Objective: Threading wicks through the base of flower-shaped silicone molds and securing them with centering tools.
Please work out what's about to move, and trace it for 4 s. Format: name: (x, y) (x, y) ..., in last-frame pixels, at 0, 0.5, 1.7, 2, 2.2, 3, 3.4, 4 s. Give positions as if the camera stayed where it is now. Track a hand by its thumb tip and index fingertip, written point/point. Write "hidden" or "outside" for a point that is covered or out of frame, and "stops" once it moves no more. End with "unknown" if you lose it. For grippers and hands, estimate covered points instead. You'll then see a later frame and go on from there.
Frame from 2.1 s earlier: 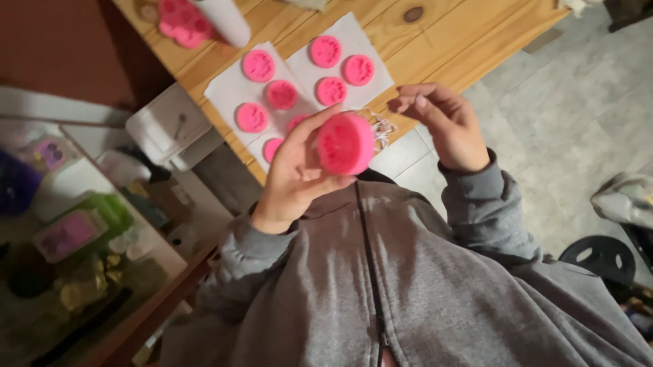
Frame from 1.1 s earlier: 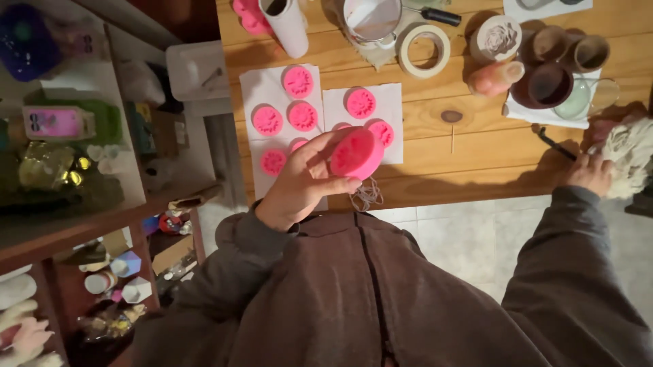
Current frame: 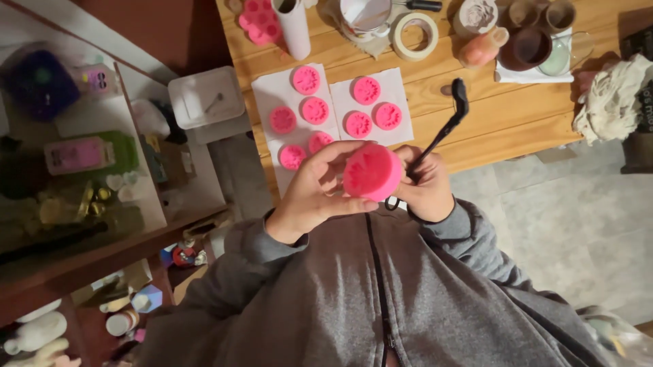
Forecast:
pink silicone flower mold: (371, 172) (374, 182) (365, 187) (347, 166) (332, 149) (329, 146) (329, 147) (338, 156)
black wick trimmer scissors: (433, 145) (443, 151) (446, 155) (405, 197) (411, 213) (424, 257) (390, 268) (388, 216)
left hand: (376, 213)/(368, 147) (374, 221)/(372, 155) (369, 229)/(364, 150) (348, 204)/(344, 136) (331, 181)/(334, 122) (317, 172)/(329, 118) (313, 174)/(329, 120) (329, 192)/(336, 125)
right hand: (380, 187)/(390, 173) (385, 194)/(395, 186) (423, 174)/(410, 180) (397, 230)/(383, 233) (390, 258)/(376, 247) (431, 285)/(405, 270) (425, 278)/(401, 254) (439, 257)/(390, 236)

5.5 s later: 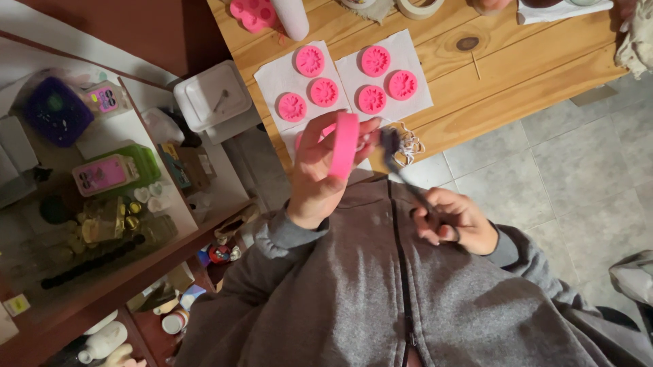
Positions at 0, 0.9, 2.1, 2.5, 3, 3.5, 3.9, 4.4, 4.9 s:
pink silicone flower mold: (344, 147) (292, 64) stops
black wick trimmer scissors: (413, 191) (507, 107) (462, 83) stops
tangled white wick string: (407, 144) (407, 144) (407, 144) (406, 133) (400, 135) (406, 136) (407, 137) (400, 120) (407, 135)
left hand: (341, 183)/(339, 110) (300, 83)/(291, 52) (366, 148)/(362, 145) (374, 146)/(372, 143) (384, 126)/(378, 126) (375, 114)/(359, 99) (362, 108)/(344, 92) (384, 125)/(380, 102) (379, 139)/(372, 141)
right hand: (441, 233)/(421, 216) (502, 151)/(502, 147) (414, 140)/(417, 134) (378, 142)/(381, 137) (404, 154)/(406, 152) (408, 162)/(412, 158) (412, 162)/(415, 158) (378, 140)/(377, 120) (403, 130)/(406, 130)

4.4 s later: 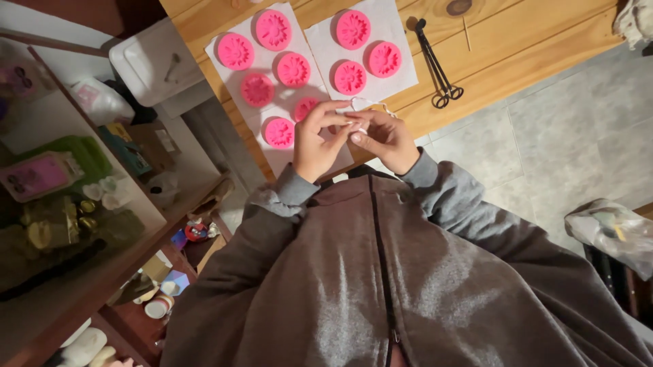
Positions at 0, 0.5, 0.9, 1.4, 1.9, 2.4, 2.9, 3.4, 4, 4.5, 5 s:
tangled white wick string: (373, 112) (383, 117) (404, 111) (508, 97) (489, 285) (519, 347) (508, 344) (490, 340) hidden hidden hidden
long metal needle: hidden hidden hidden (407, 134) (388, 172) (384, 187) (378, 191) (379, 192) hidden hidden hidden
left hand: (355, 124)/(350, 100) (352, 125)/(345, 128) (336, 148)/(347, 126) (408, 140)/(399, 125) (402, 178)/(384, 177) (406, 186)/(391, 189) (407, 187)/(392, 193) (404, 182)/(392, 194) (411, 204)/(418, 194) stops
right hand: (350, 139)/(348, 116) (376, 123)/(379, 122) (395, 131)/(398, 132) (429, 139)/(436, 134) (395, 182)/(407, 180) (400, 194)/(408, 191) (401, 194)/(407, 192) (394, 190)/(402, 186) (399, 187)/(408, 187) stops

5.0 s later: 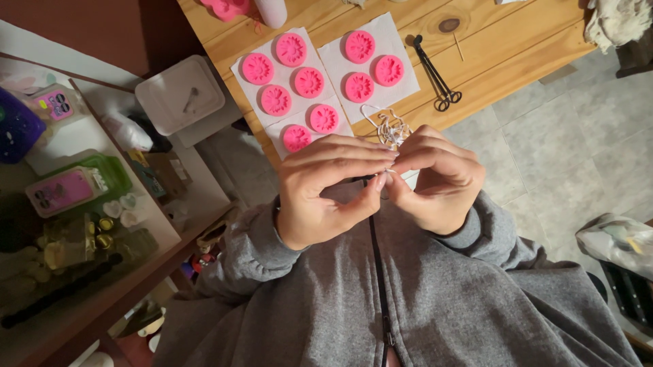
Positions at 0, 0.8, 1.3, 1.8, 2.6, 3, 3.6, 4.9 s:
tangled white wick string: (392, 129) (391, 124) (388, 123) (390, 130) (391, 119) (379, 128) (377, 119) (384, 143)
long metal needle: hidden hidden hidden (382, 146) (378, 111) (394, 114) (401, 119) (411, 113)
left hand: (389, 172)/(392, 162) (381, 159)/(383, 152) (386, 168)/(388, 155) (366, 144)/(369, 138) (363, 140)/(373, 135) (370, 146)/(375, 141) (369, 150)/(371, 143) (390, 166)/(382, 142)
right hand: (378, 169)/(391, 171) (374, 178)/(392, 164) (383, 175)/(415, 159) (383, 142)/(403, 149) (391, 137)/(368, 145) (386, 132)/(378, 145) (377, 135)/(381, 131) (398, 121)/(397, 119)

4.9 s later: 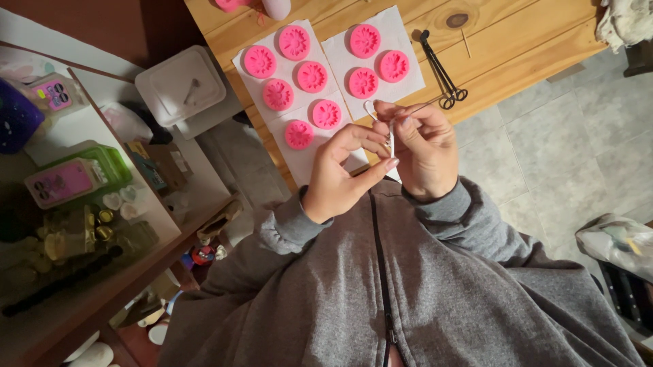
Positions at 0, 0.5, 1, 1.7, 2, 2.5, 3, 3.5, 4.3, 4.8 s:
pink silicone flower mold: (294, 42) (294, 42) (294, 42) (294, 42) (294, 42) (294, 42) (294, 42) (300, 36) (342, 155) (349, 164)
tangled white wick string: (389, 141) (386, 137) (387, 134) (386, 128) (383, 131) (385, 120) (393, 124) (386, 117) (388, 153) (387, 161)
long metal needle: (416, 110) (421, 124) (419, 120) (421, 124) (418, 120) (416, 127) (414, 132) (404, 143) (376, 173) (377, 181)
left hand: (394, 164)/(386, 139) (394, 155)/(388, 127) (384, 151)/(374, 123) (395, 156)/(389, 134) (386, 150)/(381, 119) (397, 152)/(391, 146) (320, 56)/(276, 33) (315, 55)/(289, 25) (313, 140)/(350, 125) (321, 151)/(355, 129)
right hand: (403, 118)/(402, 116) (396, 149)/(399, 147) (395, 145)/(398, 142) (396, 138)/(393, 140) (395, 138)/(390, 140) (407, 126)/(408, 120) (409, 149)/(408, 141) (402, 136)/(400, 128) (399, 189)/(402, 189) (397, 195)/(406, 199)

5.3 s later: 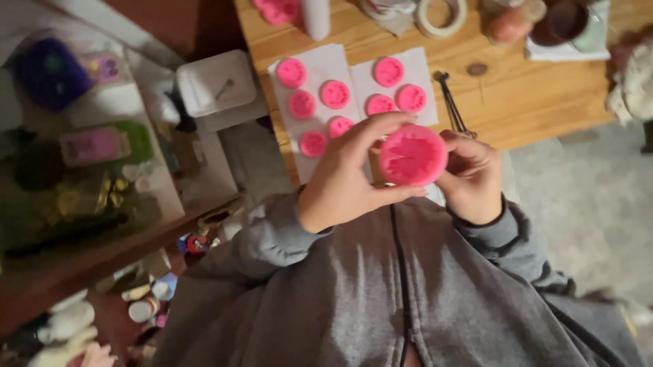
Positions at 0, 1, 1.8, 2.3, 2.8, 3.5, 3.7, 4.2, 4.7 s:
pink silicone flower mold: (412, 156) (411, 149) (395, 142) (374, 157) (377, 142) (384, 133) stops
pink silicone flower mold: (335, 94) (335, 94) (335, 94) (335, 94) (335, 94) (335, 94) (336, 71) (371, 93) (373, 95)
tangled white wick string: hidden hidden (410, 138) (407, 137) (410, 132) (414, 121) (414, 119) (423, 114) (425, 113)
long metal needle: (402, 157) (403, 151) hidden hidden (363, 118) (390, 122) (392, 121) (385, 114) (388, 117)
left hand: (425, 191)/(415, 114) (409, 151)/(409, 150) (400, 141)/(406, 137) (355, 128)/(354, 132) (364, 128)/(357, 132) (351, 92)/(331, 53) (342, 88)/(336, 59) (358, 86)/(368, 87) (359, 89)/(369, 87)
right hand: (409, 162)/(421, 160) (423, 158)/(416, 149) (404, 138)/(403, 149) (379, 156)/(388, 161) (369, 141)/(370, 121) (393, 128)/(392, 127) (396, 129)/(396, 129) (387, 122)/(390, 122) (390, 122)/(390, 123)

